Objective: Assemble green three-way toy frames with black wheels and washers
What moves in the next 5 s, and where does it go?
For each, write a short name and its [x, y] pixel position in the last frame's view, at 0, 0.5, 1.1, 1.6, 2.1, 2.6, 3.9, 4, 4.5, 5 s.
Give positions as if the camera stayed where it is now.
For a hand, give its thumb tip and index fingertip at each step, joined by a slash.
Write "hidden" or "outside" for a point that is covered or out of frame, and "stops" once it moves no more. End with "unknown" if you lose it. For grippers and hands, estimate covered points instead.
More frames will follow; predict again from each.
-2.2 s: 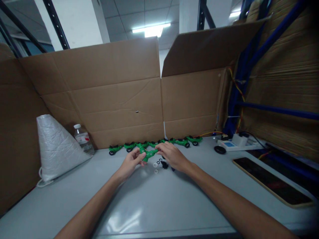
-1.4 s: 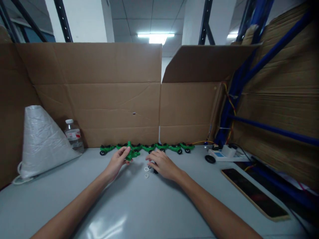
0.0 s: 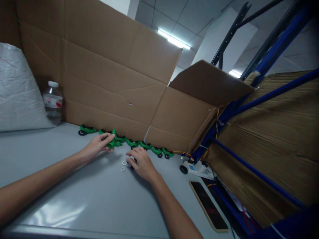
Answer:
green three-way plastic frame: [114, 141] [114, 143] [115, 142] [115, 144] [115, 143] [115, 144] [118, 147] [119, 148] [122, 151] [123, 151]
small black plastic knob: [135, 165] [135, 165] [135, 165] [135, 165] [135, 165] [135, 165] [134, 149] [132, 149] [129, 150] [129, 150]
left hand: [117, 137]/[114, 142] [118, 137]/[116, 141] [118, 137]/[115, 142] [118, 139]/[115, 144] [118, 139]/[114, 144] [118, 139]/[114, 144] [121, 142]/[117, 146] [121, 143]/[119, 147] [124, 151]/[123, 148] [125, 153]/[122, 148]
right hand: [127, 160]/[127, 157] [126, 162]/[124, 158] [127, 164]/[122, 161] [133, 159]/[129, 158] [132, 160]/[132, 163] [133, 161]/[133, 164] [134, 147]/[133, 150] [133, 147]/[132, 150] stops

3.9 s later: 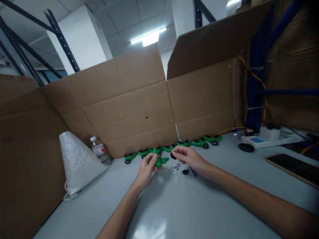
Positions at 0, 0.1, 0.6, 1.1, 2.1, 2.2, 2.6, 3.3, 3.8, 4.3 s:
green three-way plastic frame: [159, 161] [160, 161] [164, 162] [165, 162] [166, 163] [166, 163] [165, 163] [161, 161] [157, 160] [154, 163]
small black plastic knob: [173, 156] [171, 157] [168, 159] [168, 159] [170, 161] [170, 161] [168, 161] [161, 156] [154, 154] [150, 157]
left hand: [158, 155]/[158, 160] [159, 156]/[160, 159] [166, 161]/[163, 159] [167, 163]/[162, 159] [169, 165]/[163, 164] [169, 165]/[163, 164] [168, 164]/[161, 163] [160, 157]/[160, 159] [154, 155]/[157, 154] [150, 151]/[158, 154]
right hand: [172, 154]/[173, 156] [170, 154]/[172, 157] [169, 156]/[170, 158] [169, 156]/[171, 158] [168, 158]/[173, 161] [168, 158]/[173, 161] [168, 158]/[173, 161] [175, 164]/[173, 164] [177, 167]/[177, 169] [176, 166]/[177, 169]

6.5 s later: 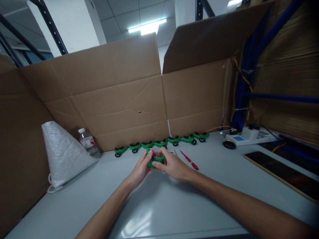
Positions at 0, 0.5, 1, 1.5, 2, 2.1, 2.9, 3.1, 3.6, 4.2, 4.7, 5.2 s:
green three-way plastic frame: [155, 160] [157, 159] [159, 159] [159, 161] [159, 160] [159, 161] [159, 160] [158, 160] [157, 158] [146, 154] [145, 155] [149, 158]
small black plastic knob: hidden [156, 156] [157, 156] [158, 157] [158, 156] [158, 157] [156, 156] [154, 156] [154, 153] [144, 148] [144, 150] [150, 153]
left hand: [153, 152]/[156, 155] [155, 154]/[156, 156] [157, 156]/[157, 157] [156, 157]/[152, 161] [157, 156]/[153, 159] [157, 156]/[152, 159] [155, 154]/[154, 157] [153, 152]/[153, 155] [150, 149]/[155, 155] [142, 145]/[147, 148] [142, 146]/[148, 151] [147, 148]/[151, 154]
right hand: [154, 164]/[158, 158] [156, 160]/[160, 161] [157, 162]/[157, 162] [157, 164]/[159, 164] [157, 164]/[159, 163] [157, 164]/[159, 163] [156, 163]/[158, 164] [157, 163]/[158, 161] [159, 160]/[160, 155] [168, 158]/[164, 157] [170, 167]/[170, 168] [169, 167]/[170, 169]

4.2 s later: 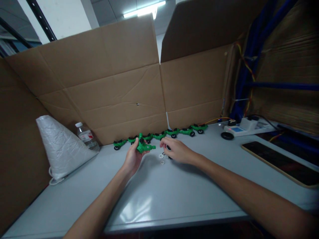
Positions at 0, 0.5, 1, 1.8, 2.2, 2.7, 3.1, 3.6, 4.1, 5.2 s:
green three-way plastic frame: [144, 146] [143, 148] [147, 150] [144, 149] [144, 149] [145, 149] [145, 149] [146, 150] [152, 151] [156, 153]
small black plastic knob: [142, 141] [142, 142] [148, 145] [144, 143] [145, 143] [145, 145] [146, 144] [146, 144] [152, 146] [157, 148]
left hand: [140, 138]/[145, 141] [140, 139]/[146, 143] [145, 141]/[149, 147] [142, 139]/[147, 144] [142, 139]/[147, 144] [143, 140]/[148, 145] [144, 140]/[148, 146] [144, 140]/[148, 146] [150, 144]/[152, 150] [154, 148]/[153, 152]
right hand: [166, 150]/[162, 149] [168, 158]/[168, 159] [167, 158]/[168, 160] [167, 156]/[166, 155] [166, 154]/[166, 156] [167, 155]/[168, 156] [168, 154]/[169, 155] [165, 148]/[166, 152] [159, 145]/[160, 146] [159, 146]/[159, 146]

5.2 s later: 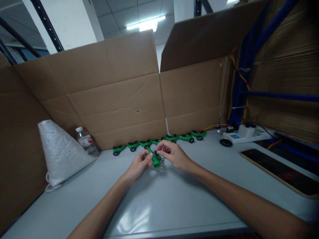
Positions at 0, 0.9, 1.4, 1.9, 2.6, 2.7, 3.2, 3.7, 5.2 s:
green three-way plastic frame: [156, 159] [156, 158] [154, 165] [157, 170] [157, 173] [156, 173] [156, 175] [156, 172] [157, 172]
small black plastic knob: [156, 154] [155, 154] [154, 162] hidden hidden hidden [150, 172] hidden hidden
left hand: [153, 154]/[152, 158] [156, 160]/[154, 155] [154, 167]/[150, 163] [157, 175]/[151, 169] [156, 178]/[152, 172] [156, 179]/[151, 172] [154, 178]/[150, 171] [154, 169]/[152, 169] [154, 170]/[151, 170]
right hand: [158, 152]/[158, 152] [158, 153]/[157, 153] [156, 160]/[153, 158] [155, 166]/[153, 166] [153, 171]/[153, 172] [153, 171]/[152, 172] [152, 170]/[152, 171] [169, 143]/[168, 146] [175, 152]/[179, 153]

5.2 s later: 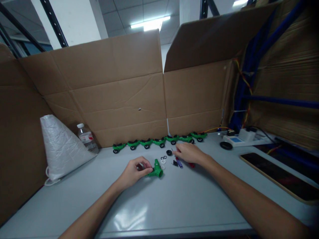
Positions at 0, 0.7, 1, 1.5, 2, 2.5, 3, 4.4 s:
green three-way plastic frame: [156, 171] [156, 169] [158, 169] [160, 171] [164, 183] [170, 174] [168, 177] [167, 176]
purple-handled screwdriver: [179, 162] [176, 155] [177, 154] [169, 141] [168, 142] [169, 136] [161, 147] [159, 150]
left hand: [153, 169]/[150, 169] [153, 168]/[152, 168] [155, 168]/[154, 168] [157, 171]/[155, 171] [159, 181]/[158, 180] [167, 173]/[166, 172] [165, 176]/[164, 174] [163, 174]/[161, 175]
right hand: [174, 152]/[179, 154] [177, 152]/[179, 153] [179, 155]/[179, 155] [170, 141]/[169, 141] [163, 143]/[162, 141] [167, 138]/[166, 132] [161, 150]/[158, 142] [155, 153]/[158, 150]

